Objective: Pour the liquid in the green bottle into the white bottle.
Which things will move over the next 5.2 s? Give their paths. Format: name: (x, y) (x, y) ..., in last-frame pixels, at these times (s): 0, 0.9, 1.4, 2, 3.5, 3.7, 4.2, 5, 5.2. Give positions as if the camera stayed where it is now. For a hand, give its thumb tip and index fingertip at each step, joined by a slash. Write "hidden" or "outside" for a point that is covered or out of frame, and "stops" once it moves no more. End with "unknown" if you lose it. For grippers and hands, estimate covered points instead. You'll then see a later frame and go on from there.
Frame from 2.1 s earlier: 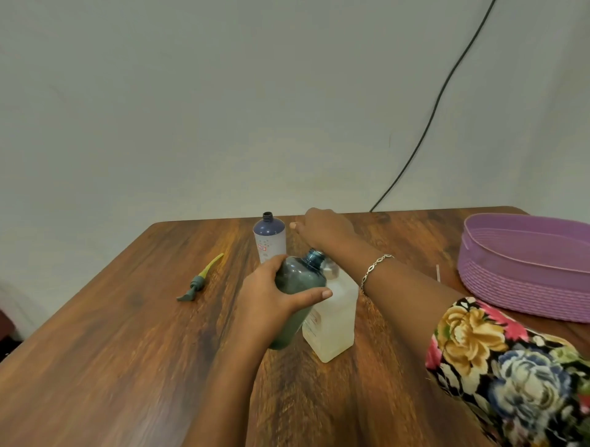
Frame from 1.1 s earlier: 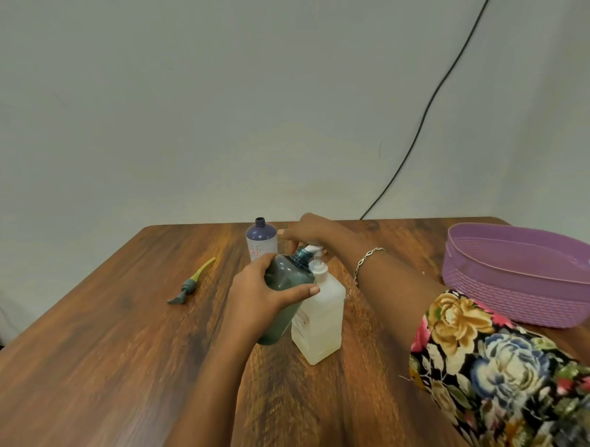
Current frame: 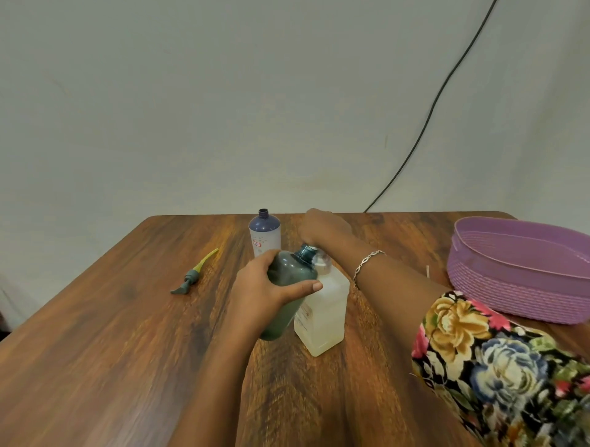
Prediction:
right hand: (309, 230)/(308, 234) (300, 237)/(303, 237) (304, 232)/(306, 227) (303, 235)/(308, 245) (298, 239)/(300, 240) (294, 237)/(299, 238) (289, 223)/(298, 233) (294, 228)/(303, 232) (298, 231)/(307, 231)

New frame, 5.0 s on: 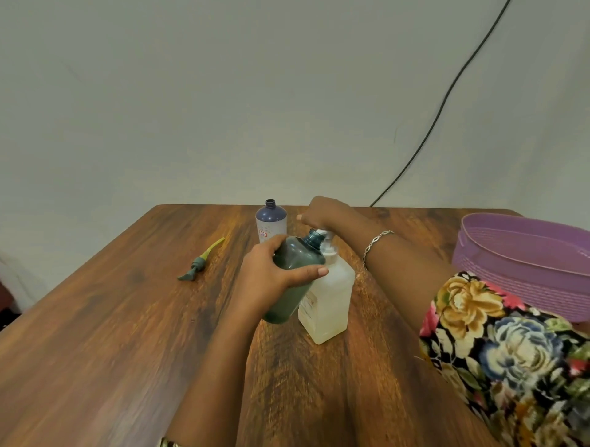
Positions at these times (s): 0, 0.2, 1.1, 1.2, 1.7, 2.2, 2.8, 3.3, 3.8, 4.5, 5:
right hand: (302, 217)/(310, 221) (305, 220)/(314, 221) (298, 215)/(314, 225) (296, 214)/(309, 224) (297, 219)/(309, 225) (303, 219)/(310, 224) (302, 220)/(309, 227) (302, 219)/(310, 227) (296, 208)/(307, 225) stops

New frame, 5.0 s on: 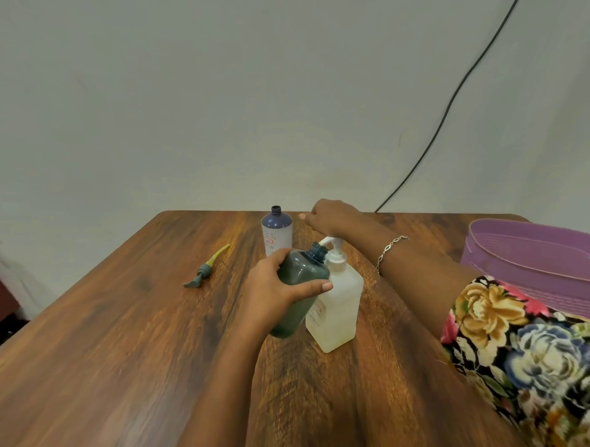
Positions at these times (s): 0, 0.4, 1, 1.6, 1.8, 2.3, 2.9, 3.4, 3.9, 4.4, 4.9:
right hand: (303, 213)/(320, 224) (295, 218)/(311, 228) (299, 220)/(315, 232) (301, 217)/(314, 222) (299, 220)/(317, 232) (297, 221)/(313, 226) (301, 218)/(317, 225) (299, 211)/(312, 228) (307, 231)/(313, 245) (303, 222)/(317, 233) (301, 222)/(322, 239)

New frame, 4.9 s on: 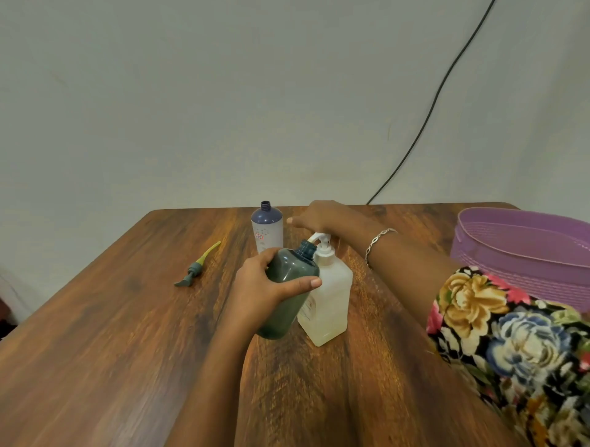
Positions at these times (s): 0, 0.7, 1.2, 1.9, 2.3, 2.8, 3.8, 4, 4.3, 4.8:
left hand: (317, 279)/(292, 241) (314, 280)/(291, 242) (311, 282)/(288, 245) (326, 281)/(293, 250) (326, 281)/(292, 248) (324, 280)/(298, 248) (329, 284)/(295, 253) (328, 281)/(291, 247) (333, 284)/(295, 252) (327, 284)/(296, 251)
right hand: (287, 217)/(310, 234) (286, 223)/(300, 237) (285, 221)/(302, 225) (281, 219)/(304, 237) (281, 220)/(306, 242) (279, 218)/(300, 230) (277, 223)/(296, 233) (277, 220)/(295, 232) (280, 222)/(308, 235) (280, 222)/(308, 232)

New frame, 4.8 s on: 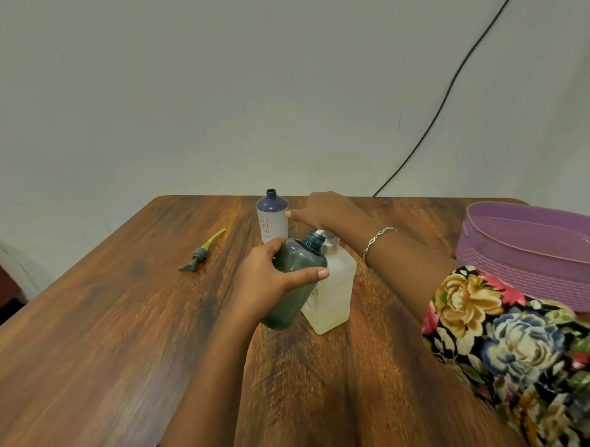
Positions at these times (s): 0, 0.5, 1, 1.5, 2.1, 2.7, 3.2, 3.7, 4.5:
left hand: (331, 270)/(301, 238) (323, 271)/(298, 235) (317, 273)/(294, 234) (319, 274)/(296, 239) (329, 272)/(296, 239) (321, 272)/(297, 237) (329, 272)/(300, 241) (333, 272)/(303, 239) (334, 269)/(299, 235)

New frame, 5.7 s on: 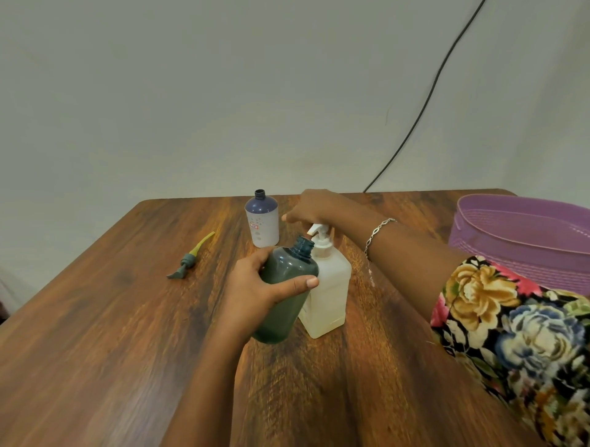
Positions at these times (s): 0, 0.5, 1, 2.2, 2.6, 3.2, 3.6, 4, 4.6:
right hand: (285, 214)/(305, 222) (291, 213)/(305, 221) (287, 213)/(304, 222) (274, 211)/(298, 225) (280, 200)/(298, 218) (282, 202)/(295, 206) (284, 220)/(295, 224) (273, 219)/(290, 220) (270, 216)/(288, 218)

